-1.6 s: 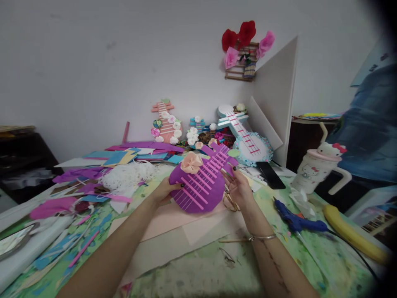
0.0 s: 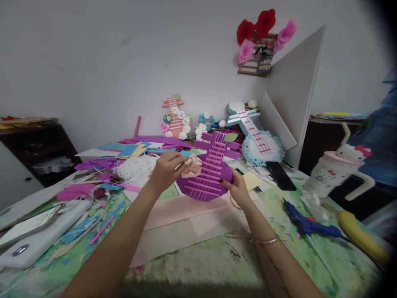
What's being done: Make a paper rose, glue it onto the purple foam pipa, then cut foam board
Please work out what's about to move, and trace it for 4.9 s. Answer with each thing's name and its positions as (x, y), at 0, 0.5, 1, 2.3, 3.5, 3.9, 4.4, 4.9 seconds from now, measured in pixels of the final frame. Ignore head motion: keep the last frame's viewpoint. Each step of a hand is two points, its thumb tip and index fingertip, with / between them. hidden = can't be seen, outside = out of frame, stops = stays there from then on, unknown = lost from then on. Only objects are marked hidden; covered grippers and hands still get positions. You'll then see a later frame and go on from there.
purple foam pipa: (207, 173) (207, 172) (206, 173) (208, 172) (210, 172) (211, 172) (212, 172) (235, 151)
left hand: (186, 161)/(190, 161) (192, 160)/(197, 162) (193, 168)/(194, 170) (196, 173)/(194, 168) (189, 173)/(185, 184) (190, 171)/(191, 178) (193, 173)/(189, 175) (191, 197)/(191, 187)
right hand: (220, 180)/(221, 168) (220, 181)/(220, 170) (219, 181)/(219, 171) (220, 180)/(219, 169) (220, 179)/(221, 168) (220, 180)/(221, 169) (222, 178)/(224, 169) (243, 159)/(248, 154)

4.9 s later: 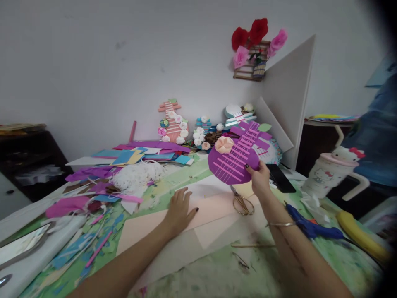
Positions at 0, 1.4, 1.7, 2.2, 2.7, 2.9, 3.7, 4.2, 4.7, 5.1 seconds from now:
purple foam pipa: (235, 156) (212, 145) (209, 142) (212, 143) stops
gold-handled scissors: (242, 203) (242, 203) (242, 203) (242, 203) (242, 203) (242, 203) (242, 203) (240, 201) (260, 205) (303, 200)
left hand: (193, 206)/(193, 195) (196, 205)/(194, 197) (214, 213)/(212, 197) (238, 232)/(233, 220) (239, 234)/(238, 223) (268, 273)/(266, 264) (278, 208)/(273, 210) (211, 201)/(213, 203) (197, 188)/(193, 187) (190, 184)/(183, 183)
right hand: (244, 164)/(248, 159) (223, 137)/(227, 136) (213, 131)/(216, 130) (190, 151)/(192, 146) (193, 183)/(192, 175) (196, 202)/(191, 192) (232, 179)/(234, 175) (239, 200)/(242, 199) (258, 209)/(259, 203) (294, 195)/(298, 191)

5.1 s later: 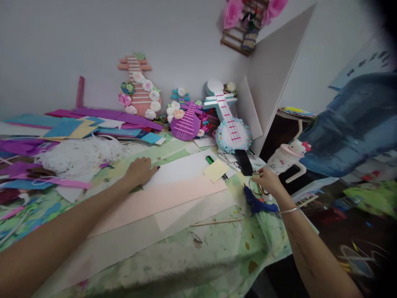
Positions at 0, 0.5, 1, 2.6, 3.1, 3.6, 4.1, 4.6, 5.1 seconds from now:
gold-handled scissors: (258, 185) (268, 190) (266, 193) stops
green utility knife: (210, 161) (210, 161) (210, 161) (204, 167) (240, 158) (233, 166) (215, 175) (206, 182) (207, 182)
long peach paper strip: (158, 199) (158, 199) (158, 199) (117, 221) (143, 213) (168, 183) (176, 178) (181, 167) (177, 161)
left hand: (157, 166)/(149, 165) (155, 164)/(150, 170) (141, 172)/(136, 179) (171, 201)/(174, 187) (164, 199)/(160, 195) (175, 174)/(172, 171) (190, 164)/(189, 161) (183, 183)/(180, 183) (168, 156)/(167, 161)
right hand: (253, 179)/(256, 176) (261, 186)/(264, 184) (219, 173)/(223, 168) (207, 169)/(210, 168) (240, 161)/(239, 160) (224, 171)/(225, 171) (214, 183)/(212, 177) (205, 191)/(205, 180) (207, 192)/(205, 179)

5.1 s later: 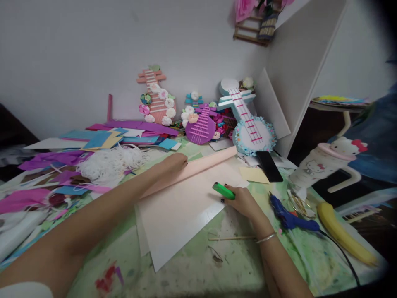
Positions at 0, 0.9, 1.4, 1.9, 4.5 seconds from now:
yellow paper square: (253, 175) (253, 175) (243, 175) (236, 176) (167, 209)
green utility knife: (225, 191) (239, 168) (243, 168) (253, 168) (195, 205)
long peach paper strip: (192, 167) (189, 165) (183, 170) stops
white foam board: (189, 209) (189, 209) (175, 206) (179, 205) (177, 201)
left hand: (184, 162)/(183, 167) (176, 172)/(178, 166) (135, 218)/(142, 222) (161, 258)/(166, 235) unknown
right hand: (225, 201)/(223, 186) (237, 175)/(245, 175) (242, 176)/(251, 175) (250, 177)/(260, 176) (204, 199)/(191, 194)

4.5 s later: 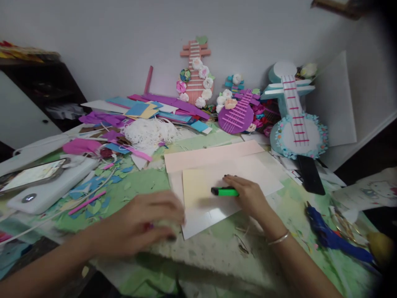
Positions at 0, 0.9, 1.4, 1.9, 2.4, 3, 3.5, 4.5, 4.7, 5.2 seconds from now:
yellow paper square: (200, 188) (203, 191) (203, 191) (203, 191) (203, 191) (203, 191) (203, 191) (203, 191) (206, 196) (193, 204)
green utility knife: (225, 192) (243, 178) (242, 179) (245, 176) (277, 170) (279, 169) (245, 173) stops
white foam board: (226, 180) (226, 180) (226, 180) (226, 180) (221, 191) (222, 190) stops
right hand: (236, 189)/(223, 181) (246, 182)/(240, 173) (244, 183)/(237, 173) (247, 182)/(242, 172) (275, 180)/(281, 178) (277, 177)/(283, 176) (247, 182)/(246, 175) stops

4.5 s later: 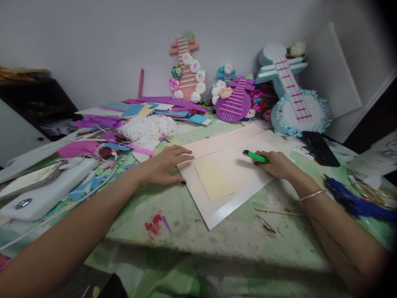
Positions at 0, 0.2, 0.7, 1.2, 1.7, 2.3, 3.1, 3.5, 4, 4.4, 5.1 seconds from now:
yellow paper square: (215, 177) (217, 182) (204, 191) (205, 188) (208, 189) (203, 185) stops
green utility knife: (256, 157) (255, 157) (255, 157) (256, 157) (241, 177) (228, 201) (229, 198) (226, 195) (229, 192) (229, 196) (229, 197)
left hand: (187, 181)/(195, 159) (202, 200)/(214, 174) (208, 261)/(216, 204) (212, 270)/(220, 204) (220, 235)/(214, 196) (227, 236)/(210, 202) (182, 220)/(204, 201) (185, 218)/(205, 201) (184, 219)/(205, 202) (187, 218)/(206, 202) (190, 219)/(207, 203)
right hand: (257, 164)/(254, 157) (258, 164)/(253, 157) (257, 164)/(253, 157) (257, 164)/(254, 156) (249, 177)/(226, 163) (242, 195)/(211, 185) (243, 195)/(212, 185) (239, 193)/(211, 183) (238, 190)/(214, 182) (244, 192)/(214, 185) (242, 193)/(213, 186)

